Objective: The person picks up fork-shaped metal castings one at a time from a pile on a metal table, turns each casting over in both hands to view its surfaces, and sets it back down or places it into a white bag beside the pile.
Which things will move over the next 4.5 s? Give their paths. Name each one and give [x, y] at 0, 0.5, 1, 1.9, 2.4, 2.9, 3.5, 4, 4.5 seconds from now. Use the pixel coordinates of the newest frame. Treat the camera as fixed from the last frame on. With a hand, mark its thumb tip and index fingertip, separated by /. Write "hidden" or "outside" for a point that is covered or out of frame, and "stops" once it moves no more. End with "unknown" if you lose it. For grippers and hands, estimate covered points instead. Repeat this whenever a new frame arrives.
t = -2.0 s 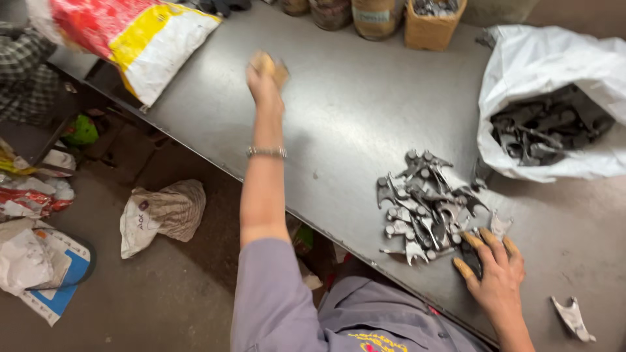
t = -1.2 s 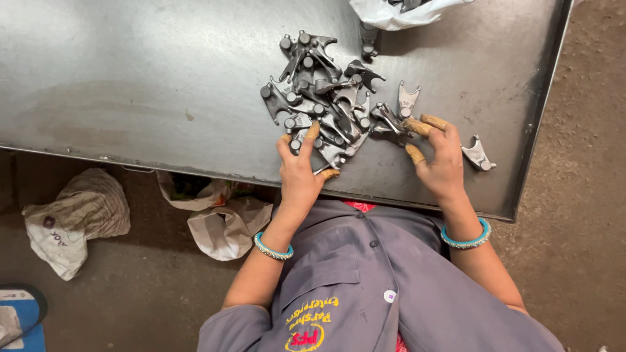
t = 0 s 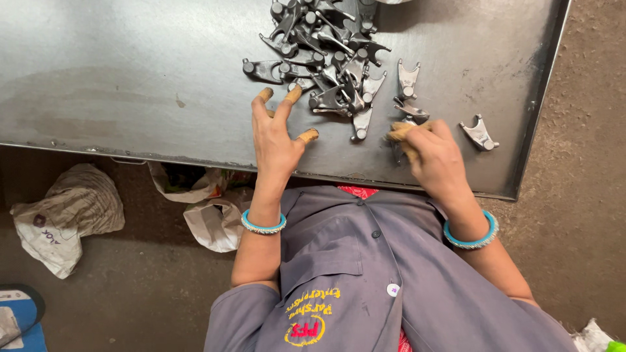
fork-shaped metal casting: [397, 147] [393, 156] [376, 148] [124, 180] hidden hidden hidden hidden hidden
fork-shaped metal casting: [409, 122] [417, 119] [417, 119] [420, 133] [427, 129] [436, 125] [437, 134] hidden hidden
fork-shaped metal casting: [411, 109] [411, 109] [411, 109] [411, 109] [411, 109] [411, 109] [411, 109] [429, 97] [430, 112]
left hand: [317, 135]/[296, 89] [356, 136]/[349, 118] [378, 149]/[373, 135] [105, 182]/[100, 182] [111, 177]/[103, 170] [238, 101]/[223, 96] [368, 132]/[358, 118] [369, 123]/[357, 112] [362, 128]/[351, 114]
right hand: [405, 147]/[401, 135] [410, 148]/[416, 133] [392, 164]/[399, 143] [438, 143]/[449, 127] [432, 143]/[439, 107] [434, 144]/[451, 119] [448, 137]/[436, 112] [444, 101]/[463, 69] [456, 114]/[469, 86]

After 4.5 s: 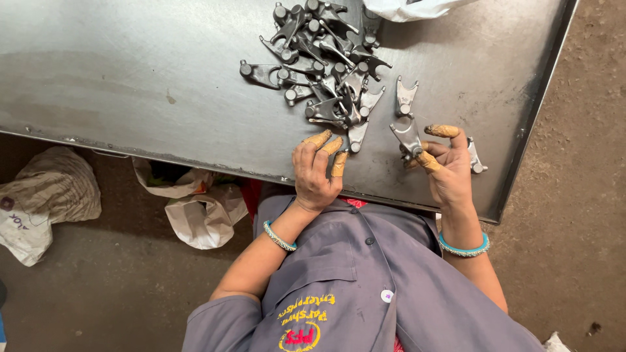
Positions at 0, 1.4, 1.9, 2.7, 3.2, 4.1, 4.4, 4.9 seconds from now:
fork-shaped metal casting: [408, 139] [401, 150] [397, 148] [390, 167] hidden hidden hidden hidden
fork-shaped metal casting: [405, 96] [405, 96] [405, 96] [405, 96] [406, 98] [388, 153] [389, 156] [437, 45]
left hand: [341, 158]/[332, 145] [344, 157]/[337, 147] [344, 159]/[337, 148] [344, 162]/[337, 152] [350, 159]/[343, 149] [360, 164]/[359, 147] [356, 166]/[357, 150] [341, 147]/[317, 112]
right hand: [422, 154]/[435, 130] [440, 141]/[413, 142] [398, 166]/[413, 147] [403, 179]/[403, 160] [397, 115]/[417, 104] [412, 162]/[410, 157] [422, 152]/[408, 156] [459, 99]/[463, 72]

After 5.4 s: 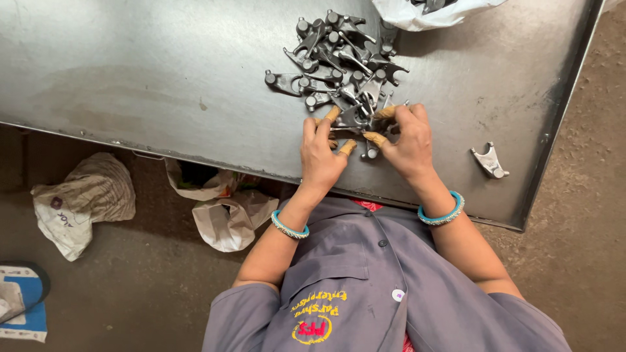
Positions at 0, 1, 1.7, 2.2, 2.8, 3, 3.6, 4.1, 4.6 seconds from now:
fork-shaped metal casting: [372, 147] [411, 175] [400, 169] [399, 164] [406, 171] [412, 169] hidden hidden hidden
fork-shaped metal casting: [387, 113] [421, 137] [421, 137] [421, 137] [421, 137] [421, 137] [429, 147] [412, 155] [413, 158]
left hand: [352, 145]/[335, 112] [379, 156]/[373, 146] [379, 169]/[379, 165] [378, 161]/[382, 160] [393, 172]/[394, 164] [404, 166]/[402, 160] [386, 123]/[391, 107] [368, 150]/[369, 127] [370, 152]/[367, 138]
right hand: [371, 133]/[384, 115] [427, 181]/[438, 158] [421, 180]/[425, 148] [410, 179]/[410, 161] [411, 188]/[414, 172] [415, 189]/[424, 170] [423, 168]/[433, 156] [422, 174]/[434, 155] [440, 156]/[418, 154]

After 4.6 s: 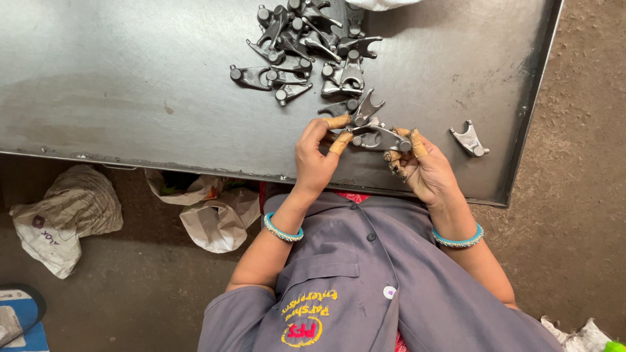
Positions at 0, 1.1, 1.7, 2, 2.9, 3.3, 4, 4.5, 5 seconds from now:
fork-shaped metal casting: [363, 129] [365, 149] [376, 144] [371, 144] hidden hidden hidden hidden hidden
fork-shaped metal casting: [366, 109] [366, 109] [366, 109] [366, 109] [366, 109] [366, 127] [392, 125] hidden hidden
fork-shaped metal casting: [338, 110] [338, 110] [338, 110] [338, 110] [338, 110] [334, 117] [315, 130] stops
left hand: [347, 136]/[342, 122] [347, 136]/[353, 135] [356, 148]/[357, 147] [353, 149]/[352, 150] [341, 141]/[330, 115] [336, 144]/[329, 104] [336, 149]/[328, 117] [333, 147]/[329, 117] [331, 144]/[327, 118]
right hand: [417, 133]/[396, 133] [380, 160]/[382, 136] [382, 156]/[390, 132] [377, 157]/[387, 131] [374, 110]/[389, 71] [372, 136]/[368, 110] [383, 140]/[398, 118] [403, 90]/[433, 47] [365, 157]/[378, 136]

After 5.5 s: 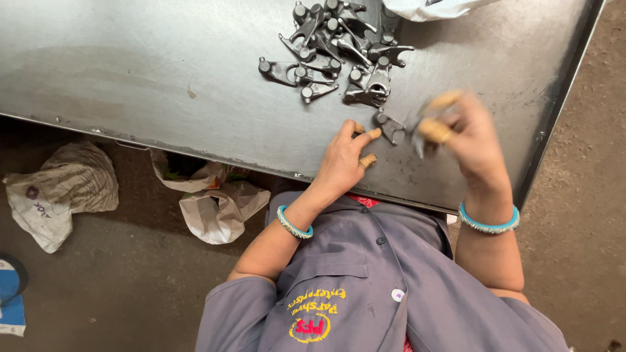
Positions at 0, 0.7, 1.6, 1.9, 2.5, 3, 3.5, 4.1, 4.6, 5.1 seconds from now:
fork-shaped metal casting: [389, 126] [405, 129] hidden hidden hidden hidden hidden hidden hidden hidden
fork-shaped metal casting: hidden hidden [394, 105] [393, 102] [427, 151] [439, 146] [416, 161] [406, 153] [474, 49] hidden
fork-shaped metal casting: hidden hidden [379, 118] [388, 125] [405, 126] [405, 126] [405, 126] [405, 126] [405, 126] [406, 135]
left hand: [372, 158]/[377, 131] [309, 102]/[281, 58] [357, 148]/[350, 116] [363, 152]/[355, 122] [359, 150]/[351, 123] [377, 159]/[367, 131] [398, 171]/[400, 149] [384, 155]/[387, 149] [376, 147]/[367, 133] [367, 143]/[361, 122]
right hand: [426, 127]/[433, 112] [390, 140]/[409, 121] [413, 144]/[410, 137] [398, 119]/[403, 89] [437, 154]/[447, 139] [440, 160]/[457, 139] [441, 160]/[448, 135] [421, 159]/[414, 154] [457, 120]/[466, 93] [394, 150]/[419, 126]

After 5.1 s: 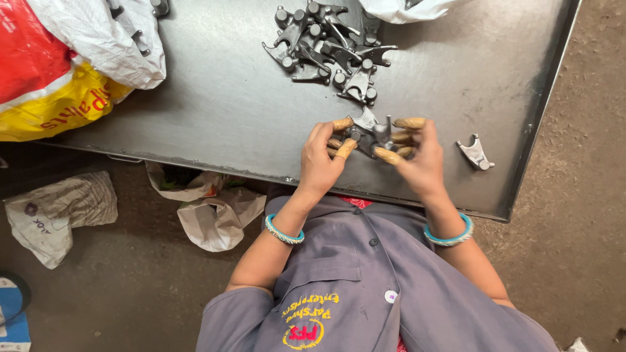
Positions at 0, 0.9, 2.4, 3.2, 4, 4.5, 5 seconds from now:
fork-shaped metal casting: [381, 134] [403, 113] hidden hidden hidden hidden hidden
fork-shaped metal casting: [366, 120] [366, 120] [396, 152] [315, 139] hidden hidden hidden
fork-shaped metal casting: [364, 141] [364, 141] [376, 152] [376, 143] [370, 140] [386, 157] [403, 166]
left hand: [352, 143]/[345, 123] [353, 149]/[342, 131] [359, 150]/[367, 135] [299, 143]/[298, 136] [94, 174]/[81, 180] [268, 137]/[252, 121] [353, 143]/[350, 102]
right hand: [379, 149]/[401, 124] [416, 130]/[418, 121] [393, 165]/[419, 149] [370, 162]/[382, 137] [365, 149]/[371, 136] [377, 167]/[398, 149] [422, 159]/[405, 153]

